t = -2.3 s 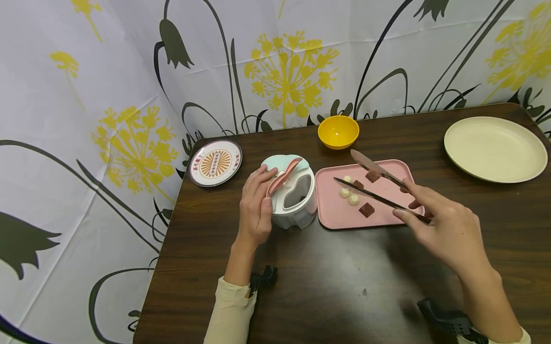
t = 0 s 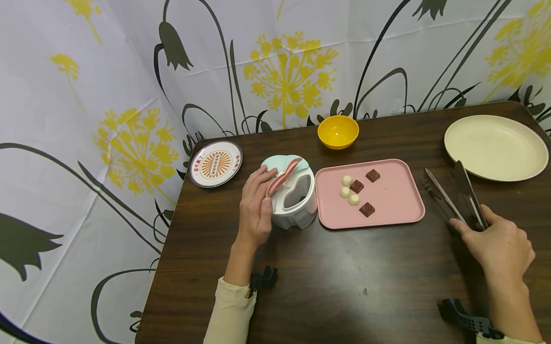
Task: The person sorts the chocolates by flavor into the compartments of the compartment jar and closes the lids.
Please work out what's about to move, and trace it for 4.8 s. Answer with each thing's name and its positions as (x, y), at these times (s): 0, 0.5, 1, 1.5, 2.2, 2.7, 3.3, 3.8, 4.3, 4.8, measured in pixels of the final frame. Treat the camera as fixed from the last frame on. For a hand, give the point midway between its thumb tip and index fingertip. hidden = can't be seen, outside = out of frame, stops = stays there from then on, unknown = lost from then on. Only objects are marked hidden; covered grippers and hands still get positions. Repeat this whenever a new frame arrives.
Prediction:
left hand: (264, 188) (264, 188) (264, 188) (264, 189) (265, 189) (267, 192) (272, 195) stops
right hand: (453, 210) (453, 209) (446, 191) (362, 186) (294, 177) (288, 182) (292, 193) stops

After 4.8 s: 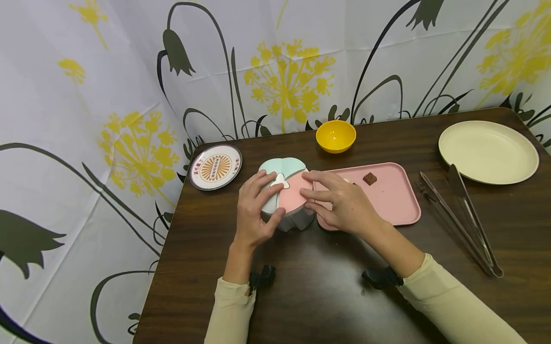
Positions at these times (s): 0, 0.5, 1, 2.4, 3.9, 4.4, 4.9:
right hand: (293, 198) (285, 206) (294, 192) (299, 190) (299, 185) (349, 188) (430, 193)

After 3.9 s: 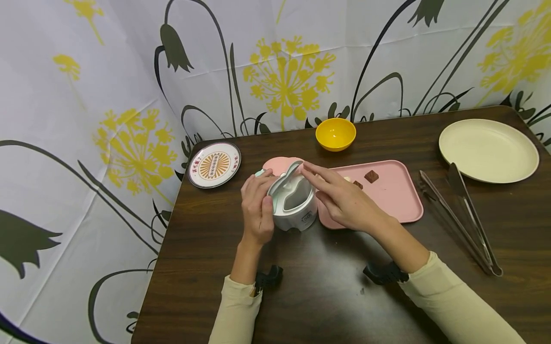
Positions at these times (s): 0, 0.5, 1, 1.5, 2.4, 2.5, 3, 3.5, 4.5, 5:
metal tongs: (463, 218) (463, 218) (463, 218) (464, 214) (466, 211) (465, 208) (424, 195) (405, 192) (405, 189) (401, 182)
brown chocolate square: (371, 177) (371, 177) (371, 177) (371, 177) (371, 177) (371, 177) (371, 177) (371, 177) (371, 174) (368, 164)
right hand: (298, 184) (350, 186) (430, 192) (449, 205) (452, 209) (450, 206) (412, 198) (394, 194) (395, 191) (397, 188)

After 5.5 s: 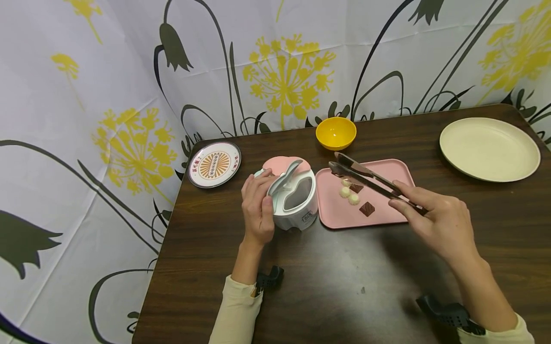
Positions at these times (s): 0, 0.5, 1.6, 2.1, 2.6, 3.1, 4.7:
metal tongs: (382, 186) (355, 198) (347, 203) (364, 201) (394, 207) (399, 213) (400, 204)
brown chocolate square: (342, 165) (311, 182) hidden hidden hidden hidden hidden
brown chocolate square: (367, 208) (367, 208) (367, 208) (367, 208) (367, 208) (367, 208) (363, 190)
right hand: (381, 195) (354, 206) (345, 208) (364, 208) (391, 215) (397, 220) (402, 212)

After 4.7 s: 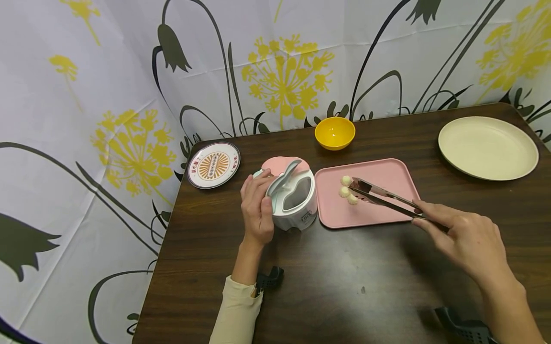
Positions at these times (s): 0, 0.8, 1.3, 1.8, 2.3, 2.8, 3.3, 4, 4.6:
metal tongs: (399, 204) (353, 199) (341, 202) (341, 202) (354, 196) (386, 187) (389, 196) stops
brown chocolate square: (362, 189) (308, 185) (299, 190) hidden hidden hidden hidden hidden hidden
right hand: (401, 212) (354, 204) (340, 205) (339, 204) (353, 199) (377, 193) (379, 198) stops

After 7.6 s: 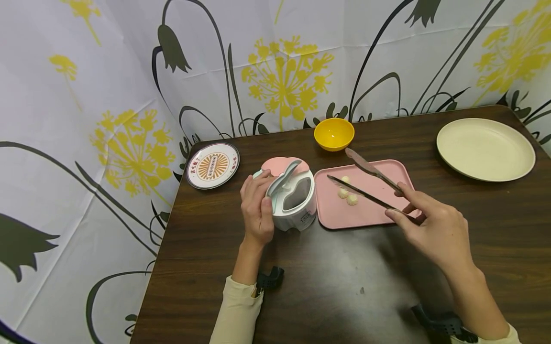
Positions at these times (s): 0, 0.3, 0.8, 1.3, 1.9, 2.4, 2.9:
metal tongs: (387, 194) (417, 191) (458, 202) (460, 208) stops
right hand: (380, 200) (410, 195) (447, 201) (448, 204) (445, 205) stops

